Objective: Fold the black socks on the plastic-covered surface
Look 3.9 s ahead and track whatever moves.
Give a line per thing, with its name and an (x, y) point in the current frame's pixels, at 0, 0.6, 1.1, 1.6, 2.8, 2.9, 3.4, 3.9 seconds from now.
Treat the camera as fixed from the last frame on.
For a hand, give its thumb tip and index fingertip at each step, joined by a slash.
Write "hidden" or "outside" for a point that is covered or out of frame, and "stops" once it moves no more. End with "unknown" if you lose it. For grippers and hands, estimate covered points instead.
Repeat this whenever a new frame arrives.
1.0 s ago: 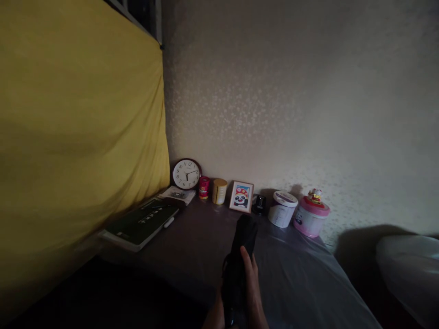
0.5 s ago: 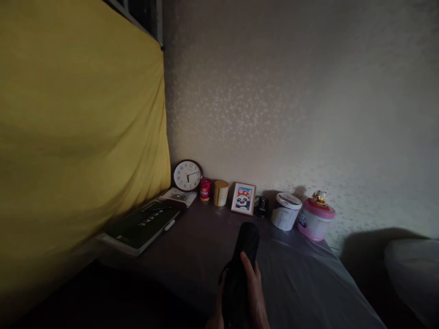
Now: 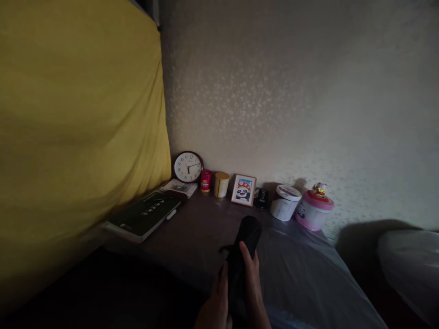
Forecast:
black folding umbrella: (240, 260) (237, 261) (229, 252) (227, 255) (225, 256) (223, 255) (223, 259) (222, 253)
left hand: (231, 314)/(229, 264) (224, 320)/(224, 264) (224, 279)/(222, 244) (222, 277)/(229, 252) (217, 280)/(221, 253) (215, 283)/(219, 252) (207, 287)/(215, 251) (204, 284)/(217, 253)
right hand: (241, 244)/(242, 240) (238, 245)/(238, 242) (235, 245)/(243, 235) (235, 253)/(234, 251) (230, 239)/(228, 241) (235, 237)/(233, 238) (222, 246)/(216, 237) (234, 248)/(231, 244)

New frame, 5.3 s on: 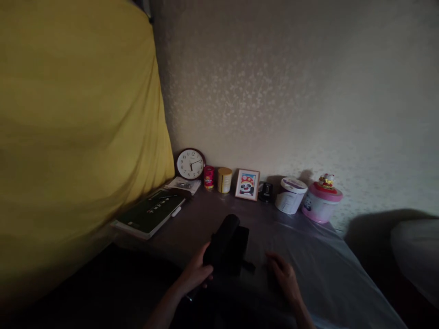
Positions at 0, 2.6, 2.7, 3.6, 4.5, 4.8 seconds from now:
black folding umbrella: (221, 249) (236, 245) (233, 242) (242, 253) (246, 255) (246, 258)
left hand: (210, 267)/(211, 241) (221, 274)/(223, 259) (221, 274)/(223, 255) (228, 280)/(220, 248) (225, 284)/(228, 264) (229, 286)/(234, 260)

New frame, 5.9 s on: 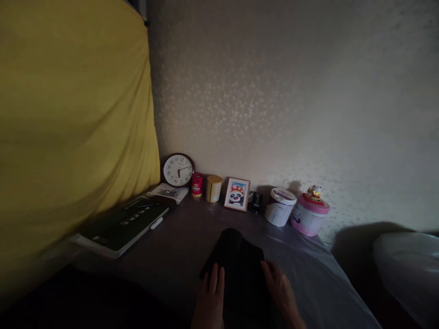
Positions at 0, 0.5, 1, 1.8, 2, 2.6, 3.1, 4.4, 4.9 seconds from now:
black folding umbrella: (235, 272) (231, 272) (229, 272) (230, 272) (230, 271) (230, 273) (230, 272) (226, 273) (226, 266)
left hand: (213, 310)/(222, 271) (212, 321)/(217, 273) (212, 310)/(217, 281) (216, 306)/(227, 275) (214, 299)/(224, 271) (211, 307)/(220, 268) (212, 307)/(218, 266) (214, 302)/(215, 279) (214, 295)/(223, 271)
right hand: (263, 264)/(262, 262) (243, 254)/(241, 246) (215, 252)/(220, 241) (215, 263)/(206, 267) (219, 254)/(212, 256) (244, 236)/(240, 234) (260, 264)/(257, 268) (216, 245)/(212, 252) (218, 259)/(211, 260)

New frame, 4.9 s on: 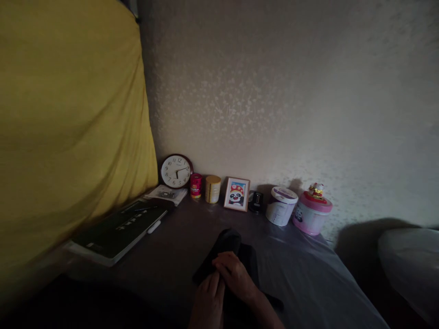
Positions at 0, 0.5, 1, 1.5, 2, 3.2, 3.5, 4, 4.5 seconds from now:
left hand: (215, 302)/(224, 276) (211, 304)/(223, 272) (213, 309)/(221, 270) (211, 316)/(217, 271) (212, 319)/(216, 273) (213, 309)/(228, 277) (212, 306)/(225, 273) (209, 303)/(220, 272) (208, 315)/(219, 270)
right hand: (218, 264)/(211, 265) (231, 233)/(226, 232) (257, 262)/(256, 265) (252, 259)/(251, 259) (237, 247)/(236, 244) (231, 258)/(224, 252) (245, 242)/(241, 234) (226, 238)/(220, 234) (257, 250)/(254, 254)

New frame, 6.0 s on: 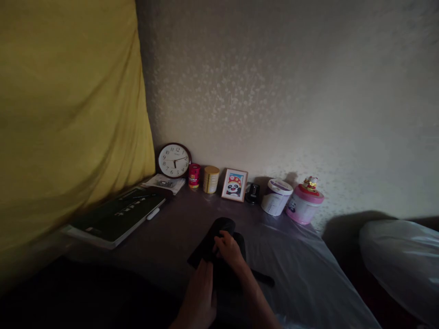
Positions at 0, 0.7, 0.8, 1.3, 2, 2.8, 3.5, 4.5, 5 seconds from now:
left hand: (206, 291)/(213, 262) (206, 276)/(220, 259) (205, 276)/(220, 258) (207, 290)/(220, 256) (204, 292)/(216, 253) (201, 291)/(212, 252) (203, 297)/(212, 260) (202, 292)/(209, 256) (203, 291)/(209, 256)
right hand: (217, 237)/(217, 233) (216, 250)/(208, 248) (217, 243)/(209, 242) (238, 221)/(234, 222) (241, 240)/(238, 246) (220, 232)/(221, 226) (216, 248)/(210, 244) (248, 235)/(243, 239) (235, 243)/(235, 242)

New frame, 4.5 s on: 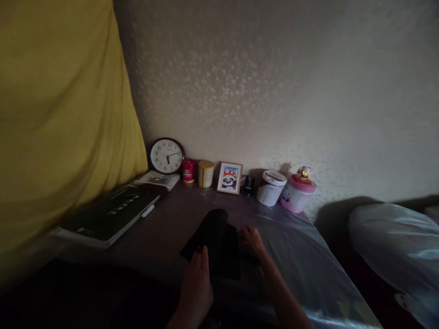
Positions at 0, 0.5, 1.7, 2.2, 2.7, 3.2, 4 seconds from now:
left hand: (200, 282)/(206, 248) (201, 281)/(205, 248) (199, 280)/(216, 247) (199, 282)/(208, 248) (196, 281)/(207, 243) (194, 278)/(200, 240) (195, 283)/(201, 244)
right hand: (243, 226)/(239, 230) (231, 234)/(231, 233) (212, 229)/(214, 221) (212, 241)/(204, 235) (233, 224)/(230, 224) (223, 226)/(222, 228) (215, 221)/(216, 217)

